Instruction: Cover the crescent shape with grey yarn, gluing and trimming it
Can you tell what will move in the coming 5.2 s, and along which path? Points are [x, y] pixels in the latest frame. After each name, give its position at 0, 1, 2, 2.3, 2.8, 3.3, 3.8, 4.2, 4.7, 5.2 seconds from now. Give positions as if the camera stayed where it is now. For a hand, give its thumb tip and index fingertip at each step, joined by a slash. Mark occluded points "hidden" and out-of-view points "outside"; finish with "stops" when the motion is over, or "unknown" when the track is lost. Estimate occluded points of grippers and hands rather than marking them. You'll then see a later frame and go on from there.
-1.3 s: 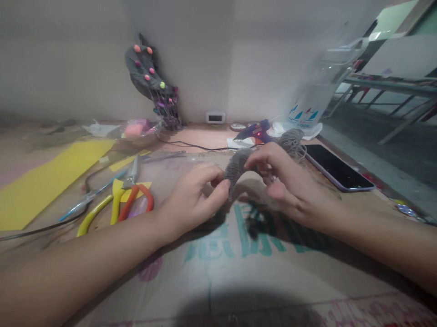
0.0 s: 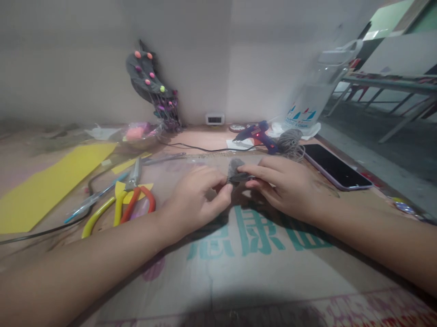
grey yarn-covered crescent: [236, 169] [236, 170] [246, 171] [245, 176] [244, 178] [245, 178] [238, 165] [237, 168] [235, 169] [239, 166]
small thread snips: [247, 177] [250, 177] [267, 168] [266, 167] [263, 169] [263, 167] [250, 175] [250, 175] [248, 176] [249, 171]
left hand: [228, 186]/[220, 197] [228, 185]/[221, 197] [229, 188]/[223, 198] [230, 185]/[223, 200] [228, 187]/[224, 198] [233, 192]/[226, 203] [229, 182]/[225, 193] [230, 184]/[224, 194] [230, 183]/[223, 195] [232, 180]/[234, 189]
right hand: [249, 181]/[239, 171] [251, 180]/[240, 171] [249, 173]/[247, 155] [248, 168]/[252, 173] [249, 169]/[252, 173] [249, 167]/[251, 168] [253, 177]/[244, 170] [252, 177]/[242, 171] [251, 176]/[241, 173] [252, 174]/[243, 163]

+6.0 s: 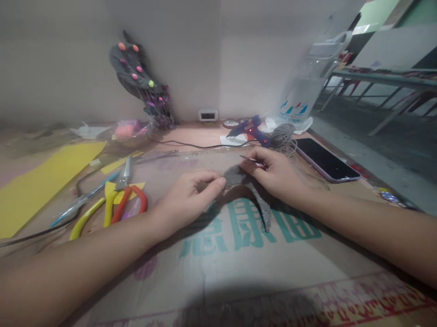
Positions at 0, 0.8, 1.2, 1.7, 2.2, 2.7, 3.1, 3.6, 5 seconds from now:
grey yarn-covered crescent: [240, 177] [241, 177] [242, 176] [227, 164] [228, 164] [227, 166] [227, 165] [229, 166] [231, 164]
small thread snips: [255, 162] [255, 161] [256, 160] [240, 170] [242, 169] [242, 171] [239, 170] [242, 170] [240, 166]
left hand: [225, 181]/[217, 200] [225, 186]/[224, 199] [227, 185]/[225, 197] [221, 176]/[223, 187] stops
right hand: [240, 163]/[248, 169] [241, 162]/[249, 168] [241, 161]/[248, 167] [243, 173]/[233, 166] [243, 171]/[235, 167] [242, 172]/[234, 168] [242, 172]/[233, 167] [241, 173]/[233, 167] [244, 168]/[235, 162]

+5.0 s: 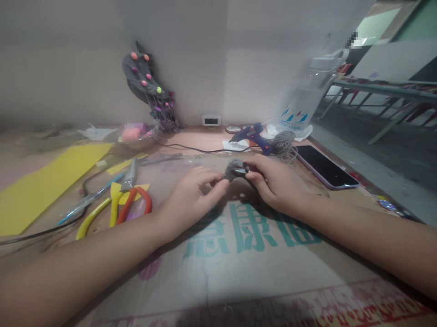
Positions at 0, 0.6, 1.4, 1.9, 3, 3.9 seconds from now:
grey yarn-covered crescent: [234, 169] [247, 176] [245, 182] [246, 186] [250, 179] [235, 173]
small thread snips: [242, 171] [261, 162] [260, 170] [260, 170] [264, 163] [253, 166]
left hand: [226, 184]/[223, 191] [229, 185]/[228, 181] [231, 184]/[224, 182] [211, 166]/[211, 177] [229, 181]/[224, 195] [223, 179]/[226, 174]
right hand: [247, 173]/[238, 167] [247, 161]/[256, 172] [243, 168]/[252, 176] [243, 169]/[250, 177] [247, 160]/[258, 174] [239, 167]/[251, 178]

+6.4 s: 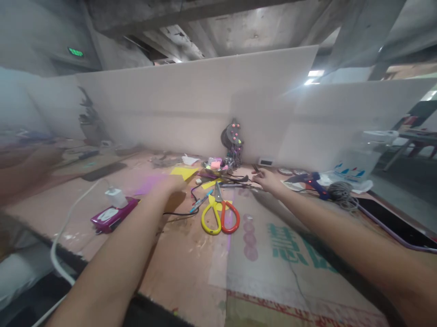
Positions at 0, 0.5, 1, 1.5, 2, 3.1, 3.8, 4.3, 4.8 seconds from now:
small thread snips: [257, 173] [297, 192] [289, 201] [288, 201] [287, 201] hidden [291, 196] stops
large yellow sheet: hidden [179, 162] [169, 183] stops
curved yellow cutout: [220, 205] [220, 205] [220, 205] [220, 205] [218, 204] [244, 179] [300, 232] [309, 232] [302, 229]
narrow yellow strip: [209, 184] [209, 184] [209, 184] [209, 184] [209, 184] [209, 184] [209, 184] [209, 184] [219, 181]
light purple pen: [235, 186] [235, 186] [235, 186] [235, 186] [235, 186] hidden hidden [311, 221] [325, 228]
right hand: [251, 178]/[252, 174] [292, 196]/[289, 195] [293, 202]/[287, 197] [292, 203]/[285, 198] [291, 203]/[285, 198] [295, 192]/[291, 194] [314, 222]/[307, 214] [317, 236]/[300, 224] [319, 232]/[306, 226]

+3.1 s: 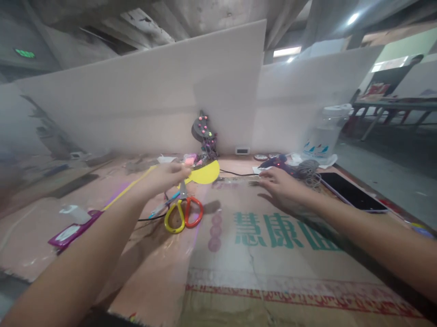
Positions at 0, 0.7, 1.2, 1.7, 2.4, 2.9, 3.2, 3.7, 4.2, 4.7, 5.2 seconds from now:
curved yellow cutout: [206, 173] [270, 212] [273, 213] [268, 211] [268, 212] [273, 211] [273, 211] [282, 209] [273, 214] stops
narrow yellow strip: [187, 181] [187, 181] [187, 181] [193, 177] [212, 172] [242, 202] [246, 208] [237, 210] stops
light purple pen: hidden hidden [273, 203] [288, 207] [286, 208] [287, 203] [289, 204] [310, 194] [304, 197] [299, 200] [298, 200]
left hand: [190, 171]/[183, 181] [205, 182]/[205, 183] [270, 221]/[268, 221] [200, 180]/[199, 176] [213, 167]/[212, 170] [242, 196]/[250, 195] [246, 198]/[247, 198] [280, 238]/[274, 223] [268, 230]/[259, 223] [262, 228]/[259, 227] [263, 229]/[260, 229]
right hand: [261, 177]/[260, 179] [279, 203]/[274, 196] [278, 217]/[264, 207] [281, 211]/[271, 208] [277, 210]/[270, 208] [278, 205]/[276, 205] [278, 206]/[277, 206] [293, 185]/[277, 187] [270, 203]/[278, 203] stops

